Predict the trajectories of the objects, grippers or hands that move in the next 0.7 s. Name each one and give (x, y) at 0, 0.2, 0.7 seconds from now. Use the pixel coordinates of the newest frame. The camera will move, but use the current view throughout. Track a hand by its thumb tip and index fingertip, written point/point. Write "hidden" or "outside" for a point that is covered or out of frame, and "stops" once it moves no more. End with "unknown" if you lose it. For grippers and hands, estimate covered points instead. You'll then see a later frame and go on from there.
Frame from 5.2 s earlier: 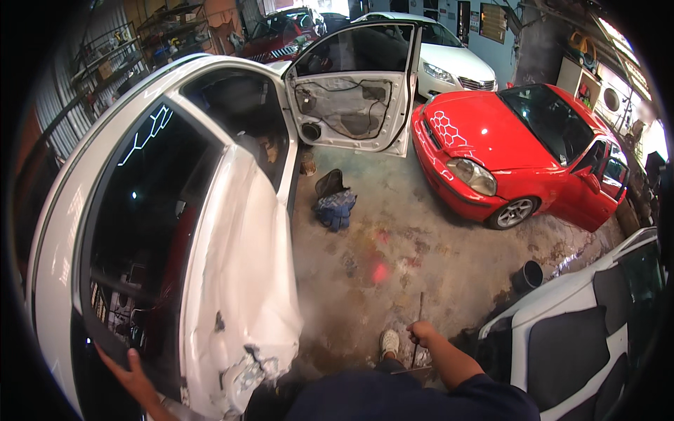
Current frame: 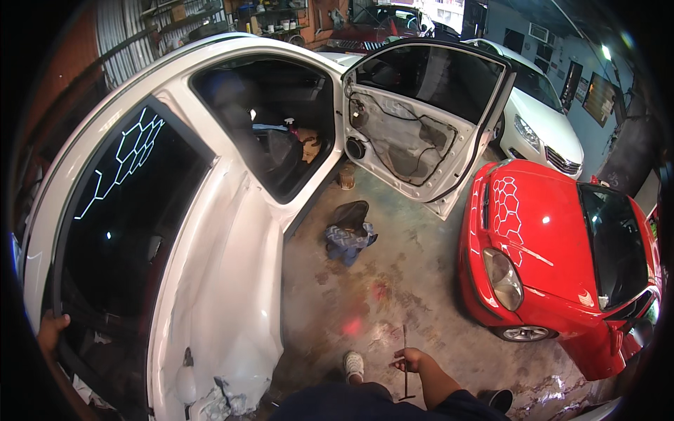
white dented rear car door: (174, 268) (158, 289) outside
T-handle socket wrench: (405, 363) (397, 389) outside
left hand: (63, 316)/(64, 304) (57, 320)/(60, 311) (114, 393)/(126, 369)
right hand: (395, 353)/(394, 356) (389, 377)/(388, 381) outside

